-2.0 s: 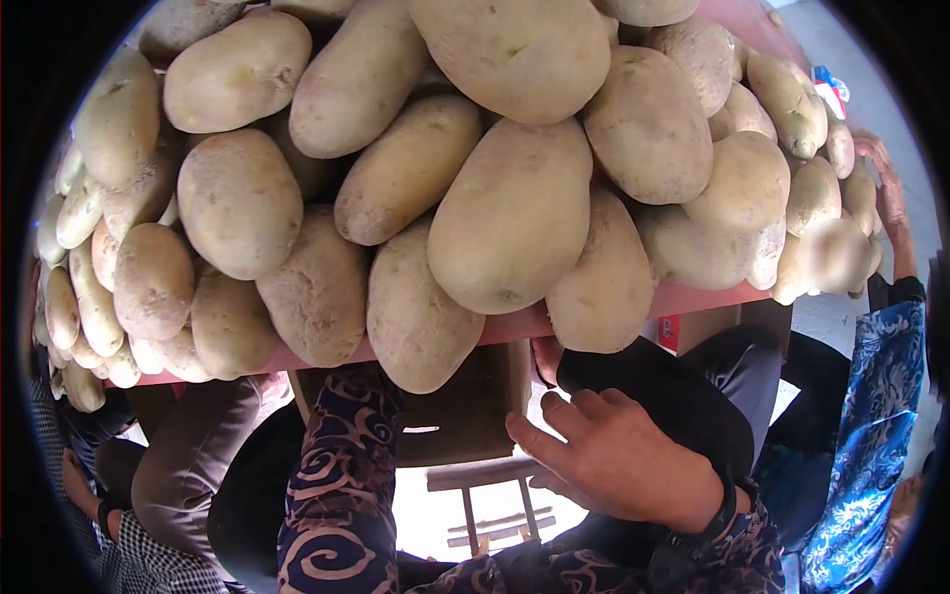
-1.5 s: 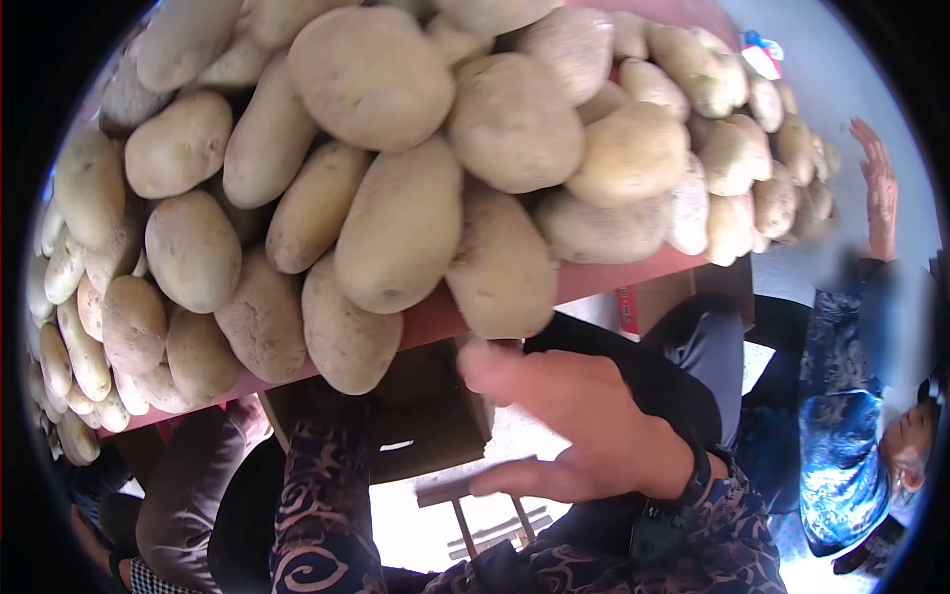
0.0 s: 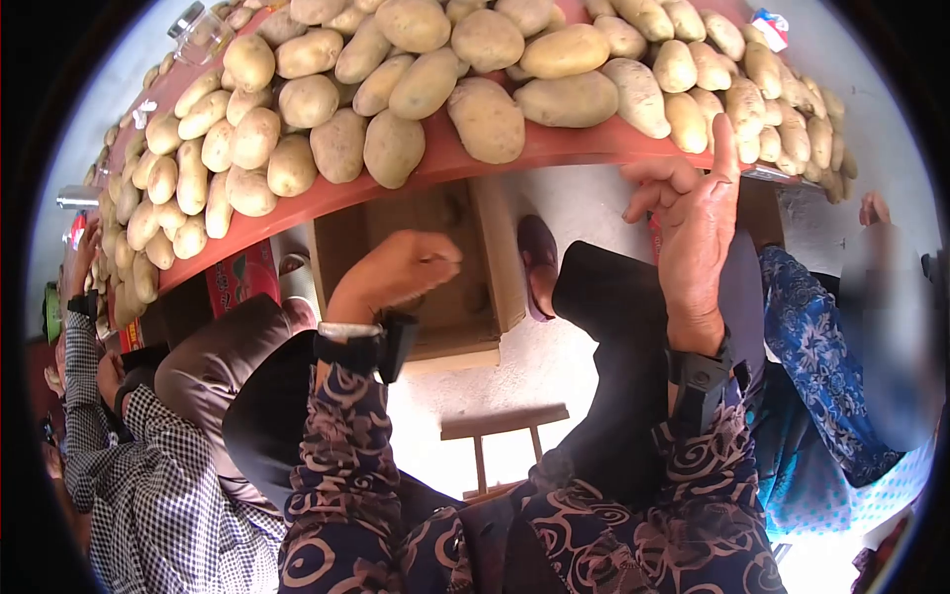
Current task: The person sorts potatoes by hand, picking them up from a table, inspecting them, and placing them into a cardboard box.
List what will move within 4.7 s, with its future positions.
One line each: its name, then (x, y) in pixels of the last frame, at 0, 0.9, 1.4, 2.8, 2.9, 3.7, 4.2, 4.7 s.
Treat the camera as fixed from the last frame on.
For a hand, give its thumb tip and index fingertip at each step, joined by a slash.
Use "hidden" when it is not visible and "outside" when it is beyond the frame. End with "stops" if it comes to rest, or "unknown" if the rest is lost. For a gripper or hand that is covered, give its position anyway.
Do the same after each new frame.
oval tan potato: hidden hidden hidden (428, 324) (397, 328) (316, 200) (308, 167) (359, 142)
left hand: (454, 271)/(454, 263) (422, 263)/(422, 245) (466, 220)/(466, 199) (410, 355)/(435, 306) (376, 370)/(409, 307) (290, 209)/(311, 178) (272, 191)/(306, 146) (264, 170)/(318, 122)
right hand: (724, 178)/(717, 123) (699, 220)/(660, 123) (636, 156)/(621, 107) (423, 267)/(433, 214) (402, 272)/(412, 218) (332, 122)/(331, 44) (307, 170)/(287, 110) (377, 93)/(356, 65)

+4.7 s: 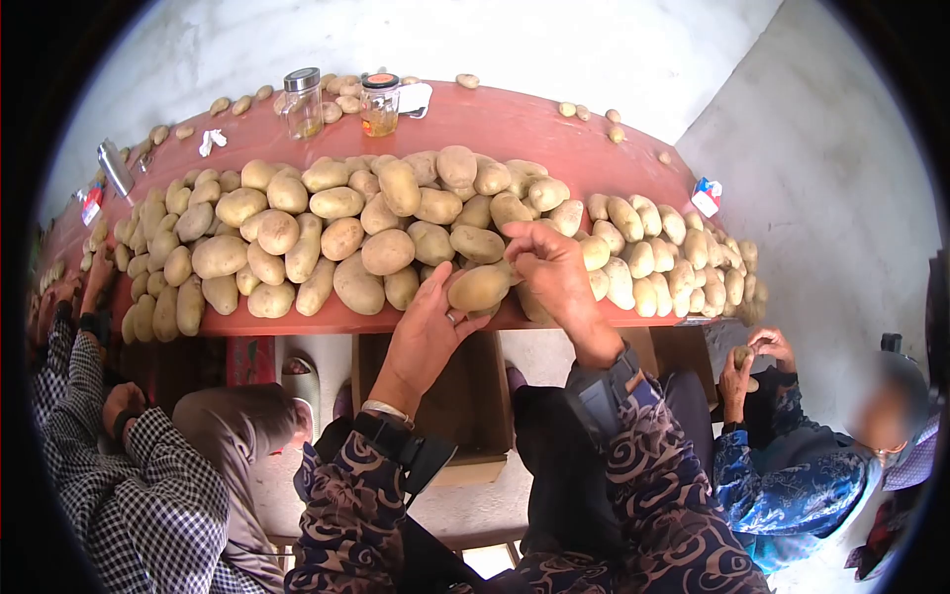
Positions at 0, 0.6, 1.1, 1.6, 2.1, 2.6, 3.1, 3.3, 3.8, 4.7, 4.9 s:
oval tan potato: (479, 287) (483, 264) (521, 179) stops
left hand: (431, 282)/(459, 264) (383, 270)/(436, 256) (393, 266)/(444, 256) (381, 268)/(436, 262) (325, 277)/(380, 275) (388, 299)/(398, 308) (426, 308)/(437, 332) (445, 324)/(455, 330) (437, 301)/(436, 303) (382, 269)/(399, 287) (380, 277)/(396, 293)
right hand: (507, 262)/(496, 239) (476, 261)/(478, 228) (512, 187)/(521, 169) (471, 260)/(472, 230) (448, 388)/(448, 370) (468, 473)/(451, 451) (435, 441)/(427, 424) (443, 435)/(435, 416) (441, 431)/(435, 411) (448, 412)/(443, 393) (447, 408)/(442, 389)

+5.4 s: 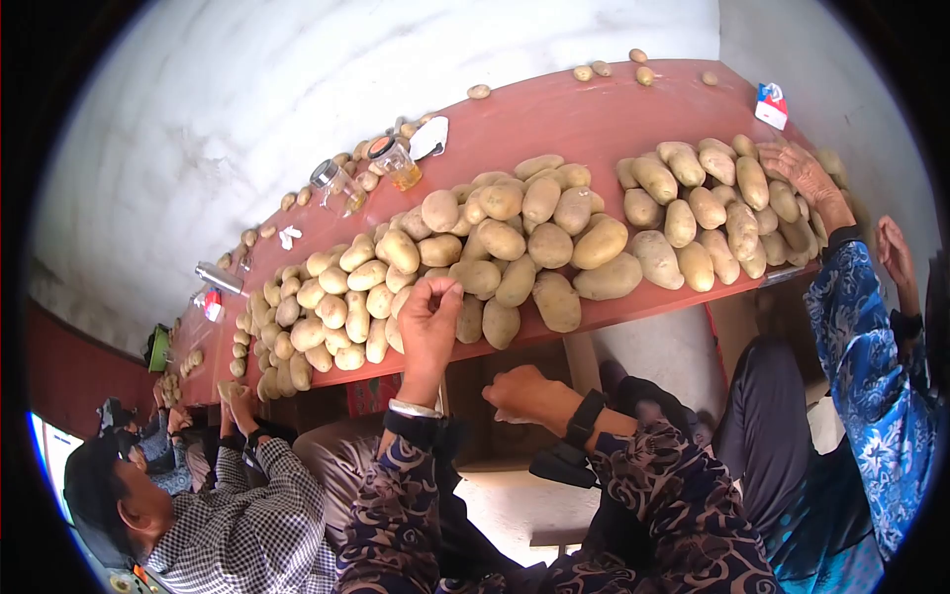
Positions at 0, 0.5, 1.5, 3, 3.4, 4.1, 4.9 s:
oval tan potato: (500, 200) (510, 198) (498, 414) (497, 399) hidden hidden hidden
oblong pale potato: (502, 239) (502, 239) (502, 239) (502, 239) (502, 239) (497, 235) (482, 243)
left hand: (457, 288)/(454, 287) (511, 212)/(506, 182) (503, 416)/(500, 394) (492, 403)/(495, 381) (480, 315)/(480, 302) (498, 259)/(506, 221) (470, 306)/(463, 292)
right hand: (500, 420)/(499, 402) (513, 412)/(511, 393) (532, 398)/(529, 381) stops

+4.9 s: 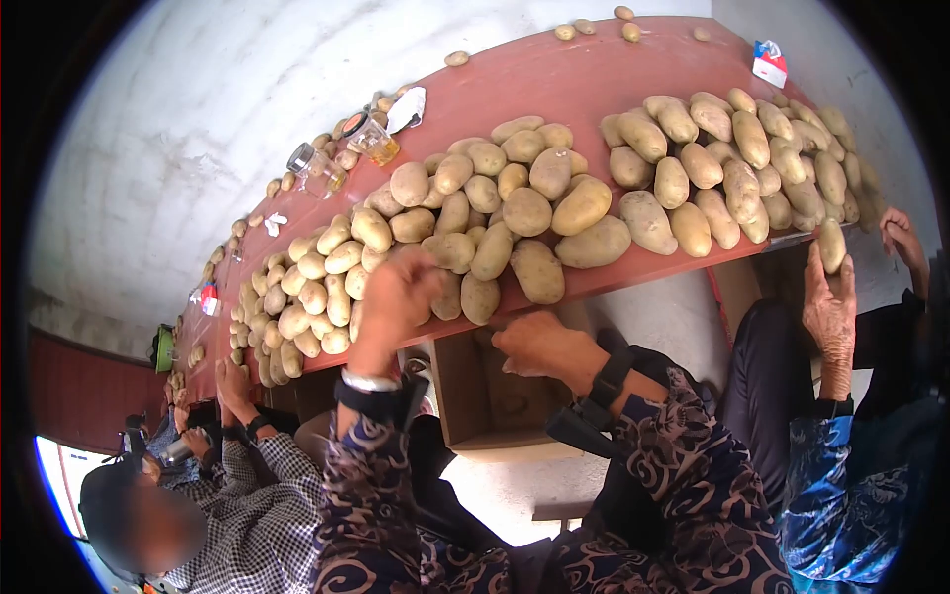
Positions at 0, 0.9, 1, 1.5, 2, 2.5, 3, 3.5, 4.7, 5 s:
round pinkish potato: (410, 183) (395, 178) (398, 195) (416, 294) (441, 396) (466, 367) (507, 381) hidden hidden hidden
small oval tan potato: (453, 172) (437, 159) (428, 157) (443, 359) (492, 376) hidden hidden hidden hidden hidden
lumpy tan potato: (448, 251) (448, 251) (448, 251) (448, 251) (448, 251) (448, 251) (448, 251) (432, 265) (496, 408) hidden
left hand: (439, 281)/(432, 267) (442, 177)/(418, 167) (433, 176)/(415, 172) (440, 375)/(441, 364) (455, 383)/(451, 375) (433, 353)/(452, 351) (434, 277)/(433, 242) (436, 286)/(424, 251) (465, 384)/(453, 380) (384, 287)/(376, 290)
right hand: (511, 370)/(513, 353) (510, 367)/(510, 351) (509, 366)/(511, 350) (479, 354)/(469, 327) (502, 387)/(495, 367) (463, 389)/(450, 357) (519, 387)/(504, 378) (482, 381)/(481, 359) (493, 377)/(491, 360) (496, 375)/(495, 360)

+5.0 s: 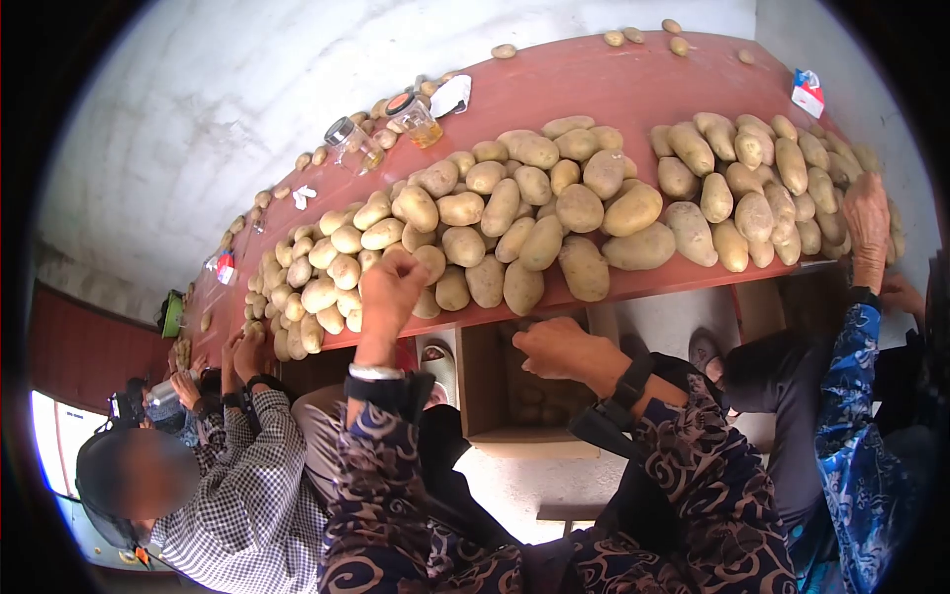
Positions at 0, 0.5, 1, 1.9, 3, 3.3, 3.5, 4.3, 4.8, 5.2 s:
oblong yellowish potato: (419, 208) (413, 199) (491, 326) hidden hidden hidden hidden hidden hidden hidden
pinkish tan potato: (438, 178) (438, 178) (438, 178) (434, 178) (504, 356) hidden hidden hidden hidden hidden
oval brownish potato: (460, 208) (460, 208) (460, 208) (460, 208) (460, 208) (461, 206) (443, 212) (509, 366) hidden hidden
left hand: (428, 268)/(418, 270) (433, 205)/(396, 189) (487, 342)/(478, 311) (441, 181)/(425, 168) (443, 232)/(433, 206) (464, 218)/(453, 190) (446, 224)/(436, 204) (458, 269)/(452, 265) (508, 220)/(488, 198) (493, 234)/(474, 213)
right hand: (531, 368)/(531, 353) (531, 367)/(531, 350) (484, 316)/(486, 306) (532, 373)/(531, 357) (498, 379)/(501, 358) (516, 394)/(518, 373) (509, 389)/(517, 374) (507, 383)/(499, 364) (523, 379)/(515, 360) (533, 382)/(522, 371)

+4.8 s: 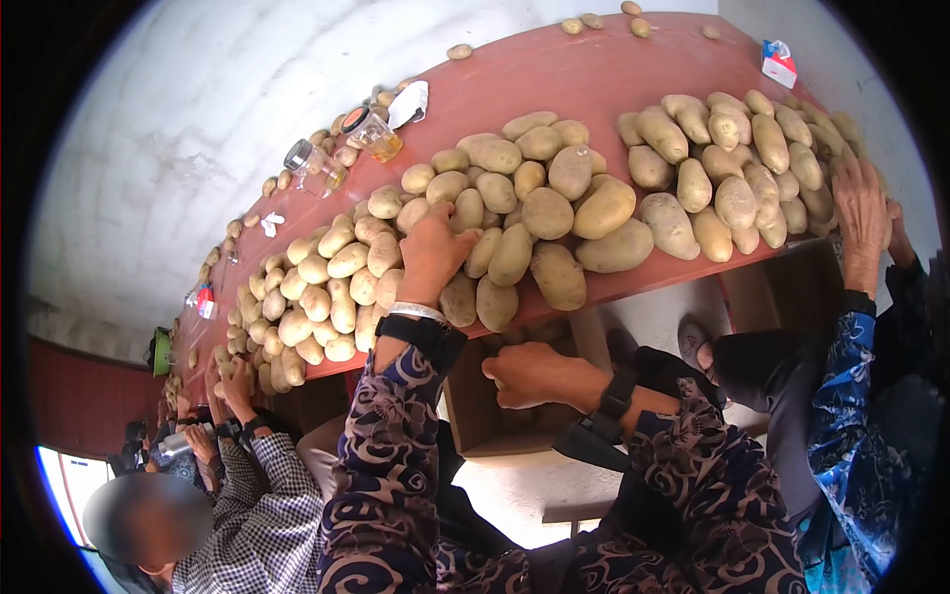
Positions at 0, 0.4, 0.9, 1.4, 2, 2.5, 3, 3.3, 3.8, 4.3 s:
oblong pale potato: (468, 211) (452, 227) (474, 408) hidden hidden hidden hidden hidden hidden hidden
round pinkish-brown potato: (397, 286) (397, 286) (397, 286) (397, 286) (398, 286) (394, 289) (475, 355) (509, 368) hidden hidden
left hand: (474, 232)/(451, 211) (457, 252)/(435, 231) (477, 415)/(462, 396) (456, 391)/(441, 380) (401, 310)/(378, 277) (407, 303)/(380, 278) (447, 371)/(444, 351) (413, 343)/(411, 330) (424, 291)/(416, 264) (392, 259)/(385, 233)
right hand: (507, 397)/(497, 377) (517, 398)/(505, 388) (526, 381)/(518, 371) (523, 383)/(514, 375) (521, 382)/(516, 374) (510, 382)/(508, 369) (458, 376)/(454, 351) (508, 393)/(496, 366) (520, 393)/(520, 375) (522, 389)/(519, 372)

